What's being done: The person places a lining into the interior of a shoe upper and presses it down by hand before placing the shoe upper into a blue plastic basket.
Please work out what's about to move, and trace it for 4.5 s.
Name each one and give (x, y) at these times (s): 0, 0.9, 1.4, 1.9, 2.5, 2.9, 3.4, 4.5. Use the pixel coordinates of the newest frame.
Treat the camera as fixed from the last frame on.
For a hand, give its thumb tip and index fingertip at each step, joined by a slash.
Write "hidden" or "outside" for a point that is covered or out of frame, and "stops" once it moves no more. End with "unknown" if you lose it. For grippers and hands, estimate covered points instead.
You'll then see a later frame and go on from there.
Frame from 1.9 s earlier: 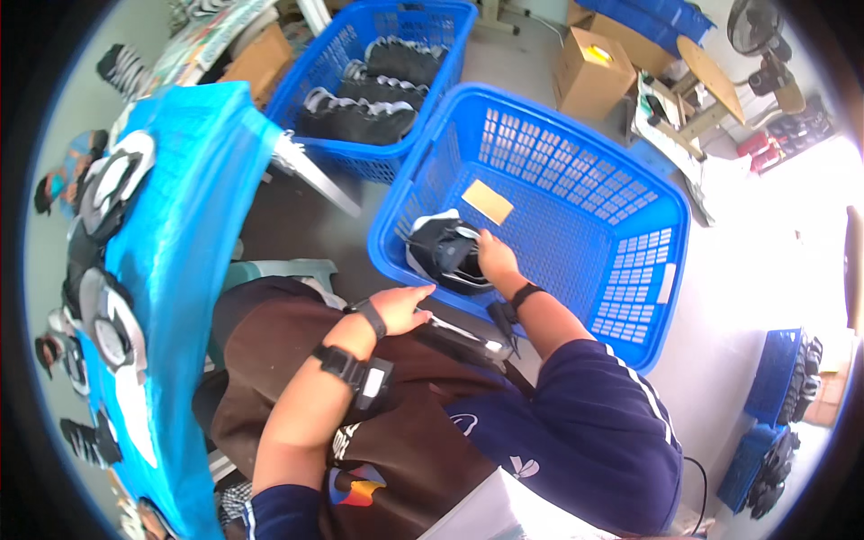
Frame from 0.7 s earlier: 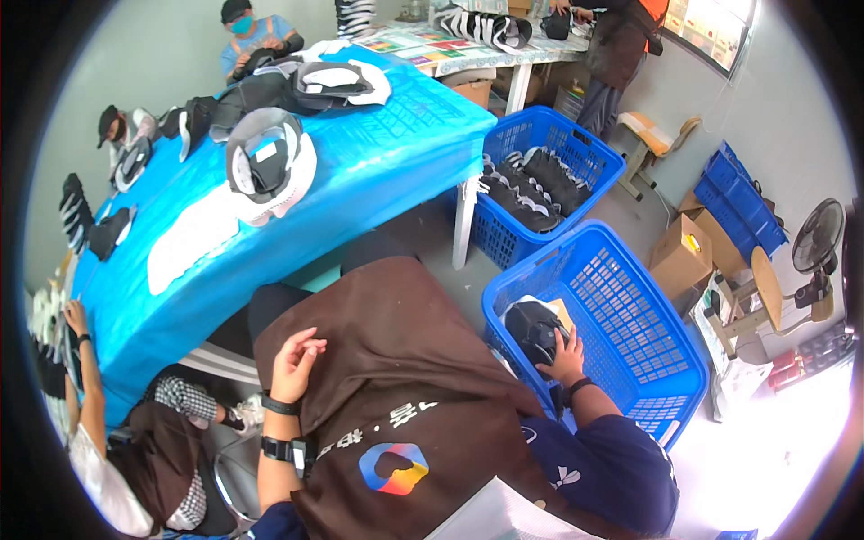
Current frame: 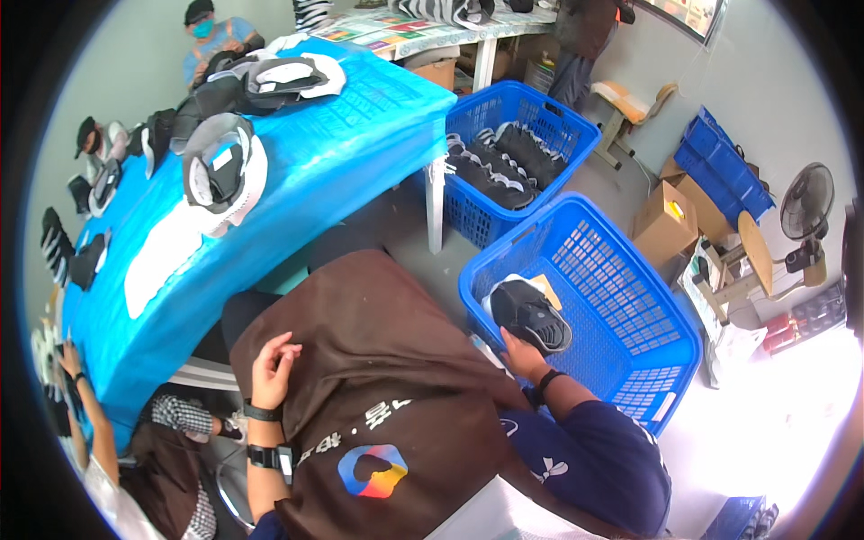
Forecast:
black shoe upper with grey and white interior: (224, 171) (224, 171) (239, 166) (268, 285) (274, 276) (226, 273) (362, 247) (339, 287)
black shoe upper with grey and white interior: (293, 78) (293, 78) (293, 78) (287, 84) (267, 126) (261, 165) stops
left hand: (291, 355)/(290, 335) (247, 275)/(229, 249) (229, 203)/(211, 197) (262, 339)/(250, 327) (265, 344)/(252, 342) (235, 337)/(220, 336) (239, 277)/(237, 265) (186, 224)/(181, 231)
right hand: (502, 355)/(503, 329) (464, 287)/(457, 285) (344, 136)/(337, 122) (333, 102)/(331, 86) (271, 162)/(275, 156) (296, 197)/(281, 207) (393, 287)/(388, 260) (376, 310)/(367, 293)

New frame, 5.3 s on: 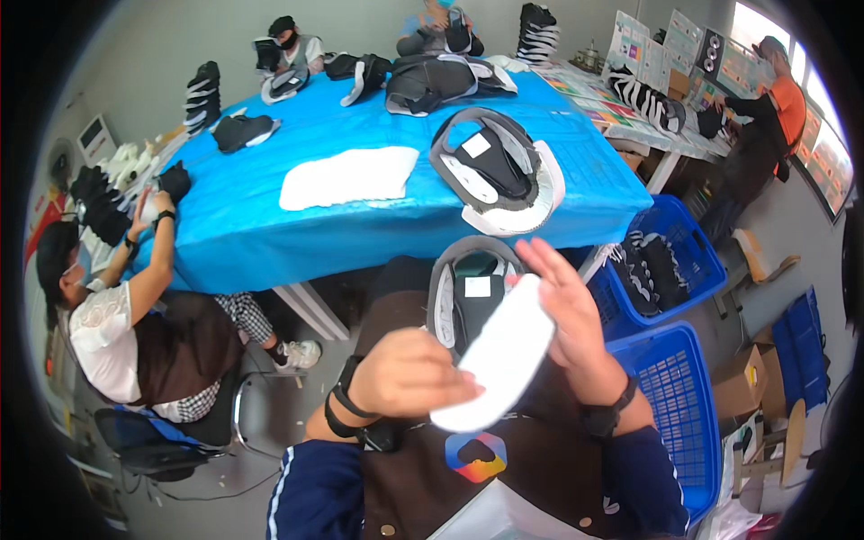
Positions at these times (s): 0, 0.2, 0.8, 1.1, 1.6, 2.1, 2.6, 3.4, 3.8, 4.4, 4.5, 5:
black shoe upper with grey and white interior: (475, 297) (475, 297) (475, 297) (475, 297) (475, 297) (475, 297) (481, 318) (482, 394) (484, 392) (483, 394) stops
white lining strip: (502, 354) (506, 370) (489, 342) (479, 339) (475, 339) (479, 331) (576, 243) (483, 287) (486, 320) (474, 342) stops
left hand: (452, 372)/(469, 366) (480, 432)/(495, 404) (486, 377)/(468, 309) (486, 363)/(489, 309) (479, 353)/(465, 328) (475, 341)/(467, 321) (442, 332)/(426, 292) (424, 389)/(423, 343) (444, 350)/(431, 349) (439, 354)/(424, 355) stops
right hand: (543, 290)/(533, 247) (513, 308)/(494, 285) (490, 379)/(508, 305) (501, 349)/(506, 317) (500, 349)/(502, 335) (507, 344)/(502, 323) (583, 288)/(584, 291) (520, 323)/(524, 326) (527, 332)/(533, 333) (509, 353)/(518, 349) (508, 355)/(518, 353) unknown

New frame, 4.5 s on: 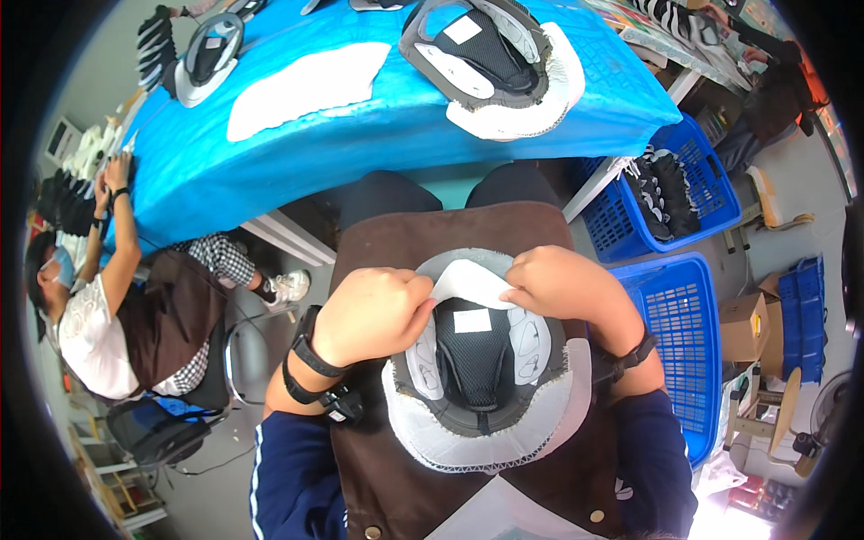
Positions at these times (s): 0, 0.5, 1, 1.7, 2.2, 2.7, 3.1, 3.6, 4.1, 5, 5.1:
black shoe upper with grey and white interior: (481, 360) (480, 360) (480, 361) (480, 354) (476, 356) (468, 348) (469, 362) (471, 352) (478, 362) stops
white lining strip: (470, 279) (471, 272) (471, 271) (471, 261) (466, 267) (461, 263) (453, 273) (459, 267) (453, 264) (469, 280) (467, 280)
left hand: (428, 302)/(408, 304) (430, 300)/(409, 302) (432, 296)/(412, 300) (442, 286)/(426, 285) (447, 286)/(458, 241) (445, 285)/(453, 256) (441, 302)/(461, 249) (447, 276)/(456, 258) (432, 281)/(434, 259) stops

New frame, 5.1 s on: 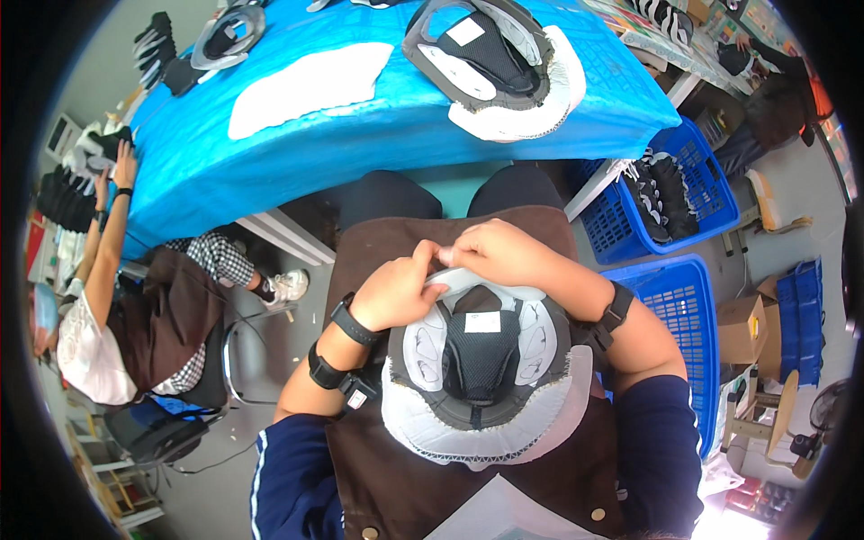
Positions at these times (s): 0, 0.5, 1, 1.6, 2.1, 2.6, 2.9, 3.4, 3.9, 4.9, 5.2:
black shoe upper with grey and white interior: (482, 364) (483, 363) (481, 361) (493, 366) (496, 364) (495, 366) (495, 364) (495, 362) (487, 352) (483, 353) (486, 330)
white lining strip: (470, 281) (468, 273) (482, 271) (515, 296) (519, 298) (522, 300) (516, 299) (514, 289) (489, 284) (482, 270) (480, 233)
left hand: (439, 284)/(433, 254) (452, 282)/(443, 267) (445, 281)/(437, 265) (503, 279)/(512, 272) (515, 283)/(526, 281) (511, 282)/(516, 278) (511, 281)/(516, 280) (502, 274)/(504, 268) (468, 265)/(466, 257) (443, 284)/(429, 273) (441, 247)/(421, 240)
right hand: (448, 263)/(463, 262) (476, 273)/(469, 255) (513, 274)/(494, 260) (529, 295)/(516, 273) (537, 299)/(542, 288) (538, 311)/(546, 297) (530, 302)/(534, 288) (532, 302)/(540, 292) (493, 267)/(498, 259) (517, 286)/(528, 271) (521, 251)/(541, 253)

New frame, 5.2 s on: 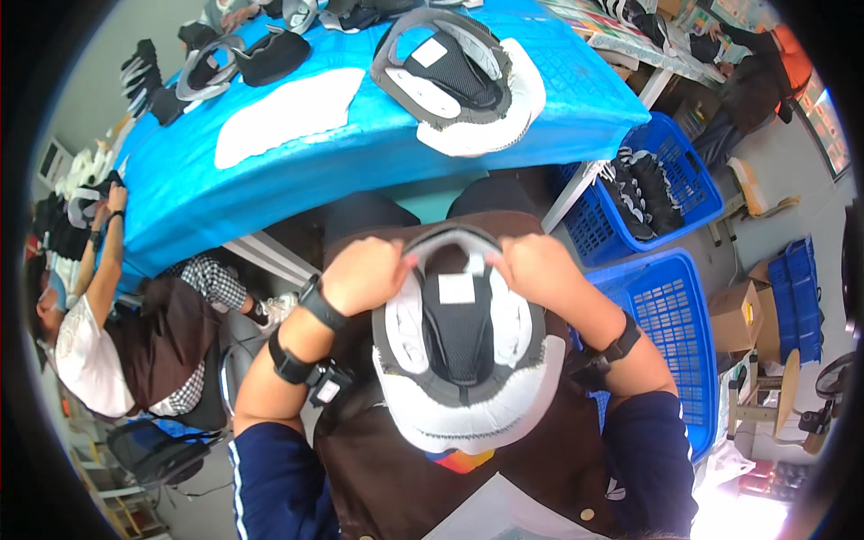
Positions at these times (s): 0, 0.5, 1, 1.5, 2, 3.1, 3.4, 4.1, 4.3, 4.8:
black shoe upper with grey and white interior: (463, 337) (438, 205) (500, 222) (534, 280) (634, 350) (616, 343) (611, 338) stops
left hand: (413, 261)/(395, 255) (447, 253)/(426, 207) (450, 268)/(491, 243) (520, 356)/(539, 359) (431, 243)/(439, 232) (433, 245)/(439, 234) (431, 247)/(438, 236) (433, 242)/(438, 233) (435, 245)/(438, 239) (438, 252)/(441, 243)
right hand: (492, 258)/(512, 259) (474, 243)/(492, 210) (591, 272)/(522, 246) (585, 314)/(571, 293) (648, 405)/(658, 388) (598, 392)/(612, 359) (600, 373)/(600, 339) (599, 361)/(594, 330) (594, 367)/(598, 335) (582, 362)/(597, 326)

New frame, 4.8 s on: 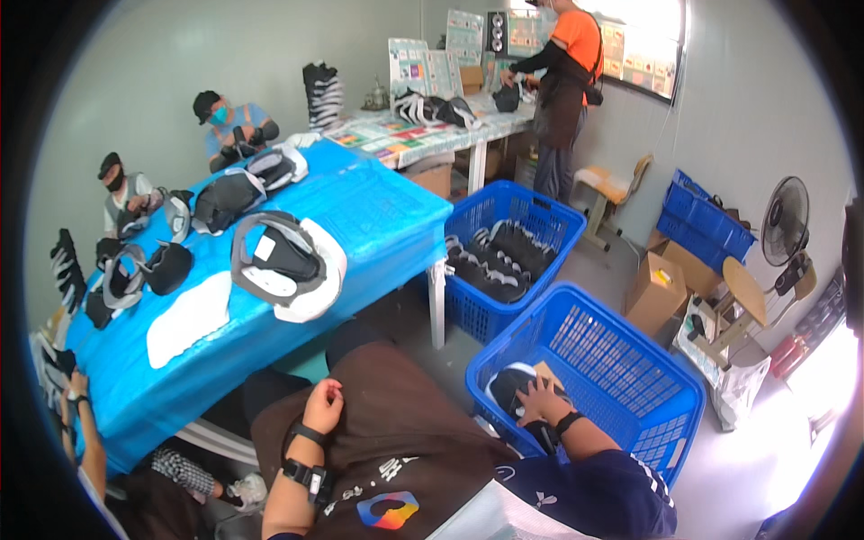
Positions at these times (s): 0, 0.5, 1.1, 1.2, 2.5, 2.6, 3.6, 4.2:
left hand: (339, 394)/(337, 387) (254, 366)/(256, 364) (239, 352)/(237, 339) (239, 352)/(237, 339) (239, 355)/(242, 348) (240, 357)/(242, 350) (278, 358)/(276, 356) (365, 345)/(349, 372)
right hand: (519, 423)/(517, 389) (496, 400)/(495, 396) (506, 425)/(507, 421) (506, 424)/(507, 423) (498, 418)/(500, 420) (498, 417)/(500, 419) (503, 421)/(504, 419) (383, 422)/(361, 395)

